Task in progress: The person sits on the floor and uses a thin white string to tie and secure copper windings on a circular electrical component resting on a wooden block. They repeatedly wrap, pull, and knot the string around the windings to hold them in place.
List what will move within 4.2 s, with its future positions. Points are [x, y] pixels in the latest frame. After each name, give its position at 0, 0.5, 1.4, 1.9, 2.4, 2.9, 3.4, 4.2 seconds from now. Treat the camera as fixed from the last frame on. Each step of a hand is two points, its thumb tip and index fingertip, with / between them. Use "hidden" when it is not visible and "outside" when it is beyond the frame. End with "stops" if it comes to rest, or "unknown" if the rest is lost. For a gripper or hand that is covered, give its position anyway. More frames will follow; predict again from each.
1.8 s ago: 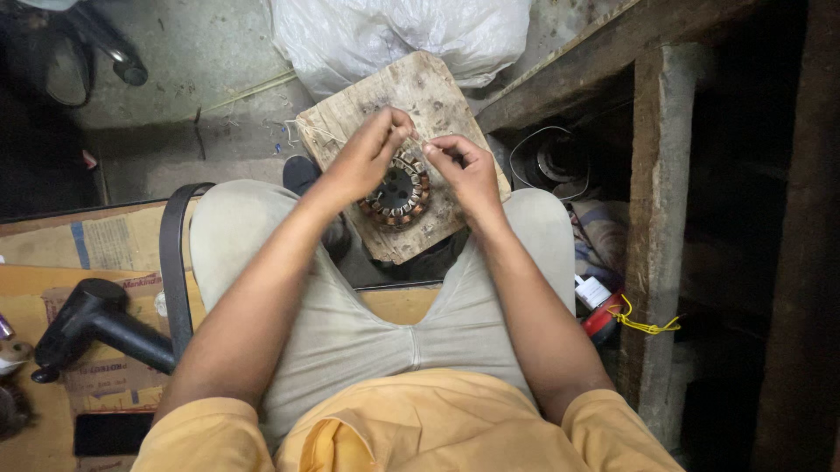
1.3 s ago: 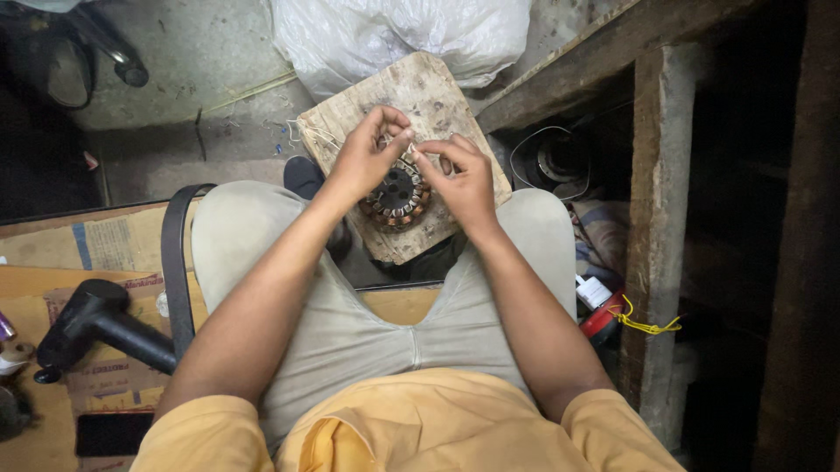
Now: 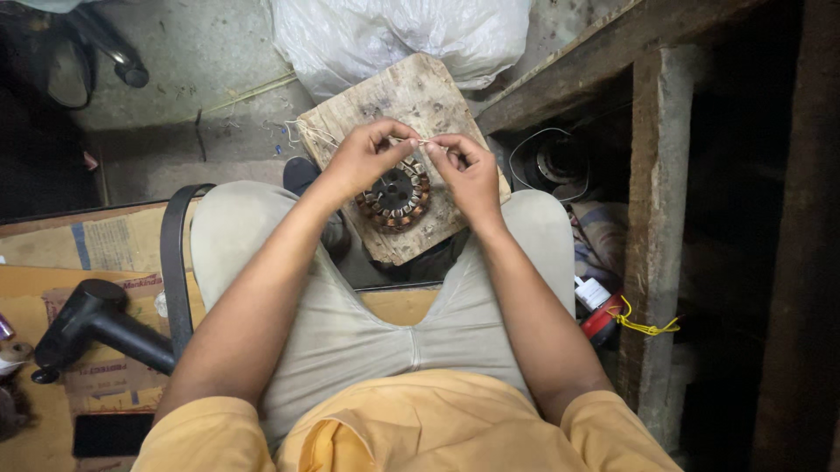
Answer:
left hand: [413, 146]/[415, 143] [416, 148]/[422, 150] [415, 147]/[423, 152] [410, 140]/[410, 145] [417, 152]/[432, 148] [423, 139]/[425, 144] [418, 139]/[422, 144] [428, 148]/[430, 140]
right hand: [430, 150]/[429, 145] [427, 156]/[424, 135] [438, 144]/[436, 135] [417, 163]/[418, 147] [419, 159]/[421, 145] [440, 142]/[444, 114] [430, 152]/[427, 142] [437, 157]/[436, 155]

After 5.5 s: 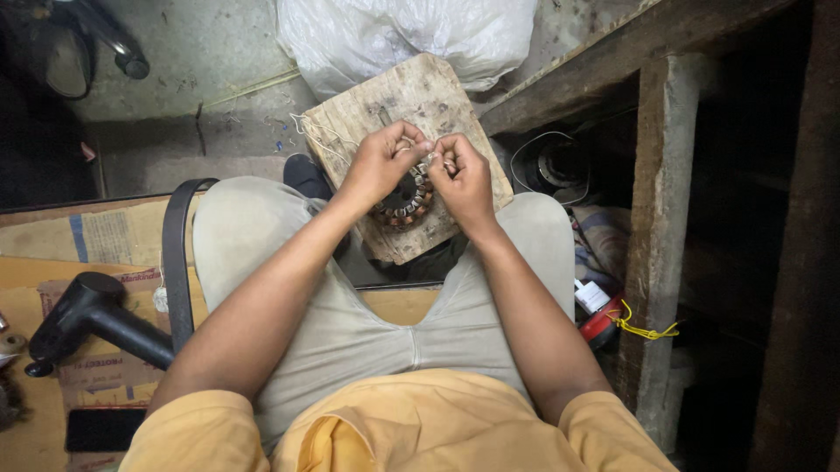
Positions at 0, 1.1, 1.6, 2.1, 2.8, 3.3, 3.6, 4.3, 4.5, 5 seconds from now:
right hand: [433, 156]/[437, 157] [435, 153]/[442, 151] [432, 150]/[434, 140] [431, 150]/[435, 140] [435, 151]/[442, 148] [434, 155]/[441, 156] [437, 156]/[443, 158] [433, 152]/[433, 141] [434, 152]/[434, 141] [445, 142]/[445, 136]

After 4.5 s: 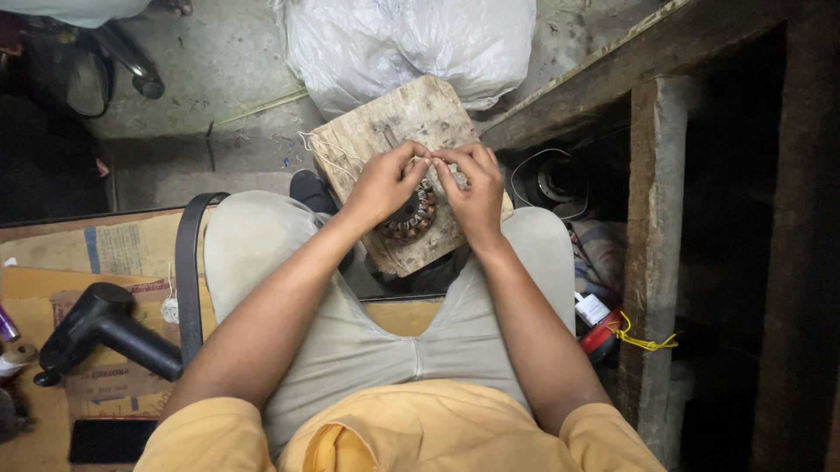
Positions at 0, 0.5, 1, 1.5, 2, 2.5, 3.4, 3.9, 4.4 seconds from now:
right hand: [437, 163]/[437, 152] [448, 153]/[448, 147] [446, 148]/[442, 145] [442, 153]/[439, 147] [439, 161]/[440, 149] [442, 165]/[441, 148] [443, 166]/[446, 144] [448, 166]/[456, 136] [447, 168]/[458, 138]

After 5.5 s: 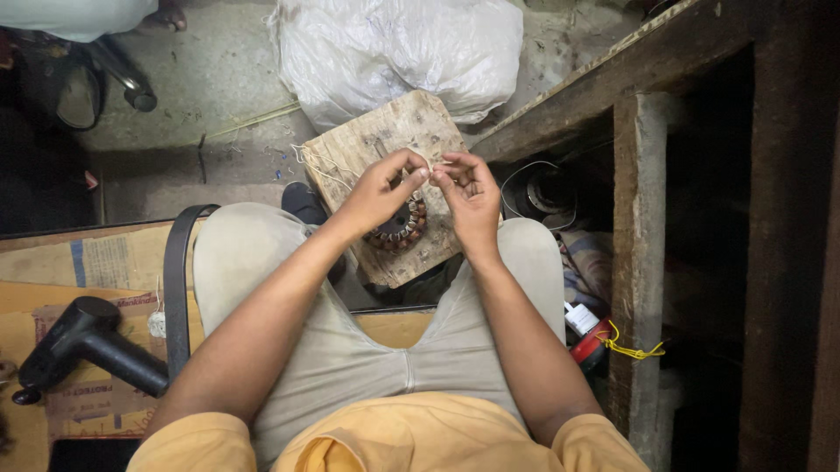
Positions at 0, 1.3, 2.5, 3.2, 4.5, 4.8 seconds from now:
thin white string: [434, 170] [421, 177] [387, 148] [361, 122] [442, 130] [462, 133]
left hand: [425, 175]/[425, 173] [407, 164]/[409, 176] [306, 133]/[305, 122] [166, 59]/[148, 40] [251, 14]/outside [311, 91]/[294, 59]
right hand: [439, 176]/[448, 155] [435, 176]/[454, 166] [489, 161]/[493, 152] [495, 150]/[498, 148] [565, 142]/[554, 138] [601, 155]/[588, 144]

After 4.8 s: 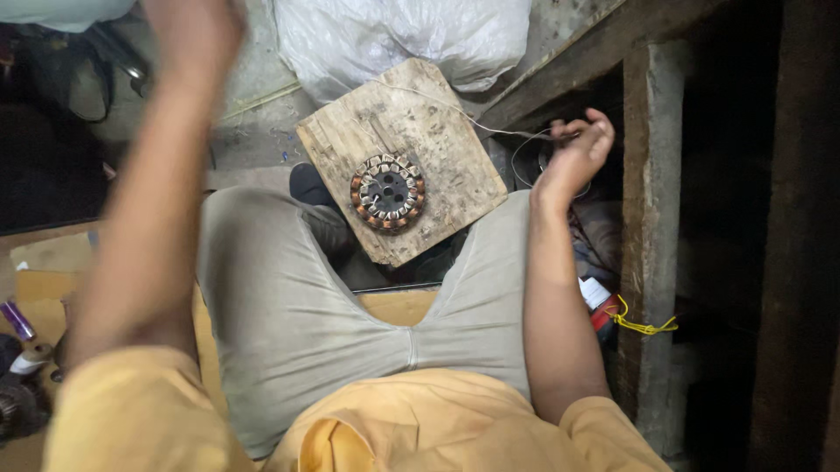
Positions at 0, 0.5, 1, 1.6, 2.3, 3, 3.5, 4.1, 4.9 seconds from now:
thin white string: [453, 110] [430, 111] [420, 106] [430, 120] [489, 171] [539, 234] [490, 235] [489, 232] [462, 216]
left hand: [290, 73]/[270, 39] [419, 220]/[403, 154] [386, 238]/[414, 179] [400, 193]/[404, 183] [438, 140]/[466, 125] [518, 272]/[537, 261] [400, 275]/[404, 263] [396, 222]/[400, 166] [397, 215]/[404, 191]
right hand: [602, 126]/[588, 115] [479, 153]/[479, 157] [454, 190]/[455, 183] [451, 211]/[456, 203] [485, 211]/[493, 210] [565, 187]/[565, 189] [563, 194]/[566, 193] [421, 235]/[425, 235] [458, 223]/[466, 219]

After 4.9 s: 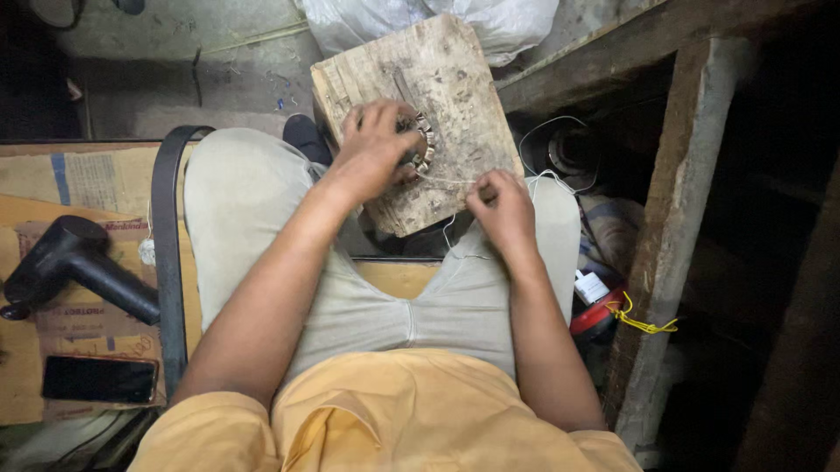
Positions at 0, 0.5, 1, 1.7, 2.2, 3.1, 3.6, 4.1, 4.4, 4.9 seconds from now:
thin white string: [475, 185] [502, 211] [502, 206] [500, 204] [502, 199] [506, 196] [502, 198] stops
left hand: [406, 175]/[418, 150] [403, 151]/[416, 141] [412, 180]/[400, 170] [431, 168]/[422, 160] [423, 147]/[413, 143] [431, 152]/[421, 155] [396, 160]/[395, 153] [392, 168]/[398, 161] stops
right hand: [470, 192]/[479, 189] [429, 200]/[433, 204] [435, 193]/[436, 197] [432, 180]/[433, 182] [442, 181]/[438, 197] [437, 174]/[436, 176] [434, 198]/[433, 204] [430, 200]/[428, 204] [423, 198]/[422, 200] [421, 201]/[421, 204]

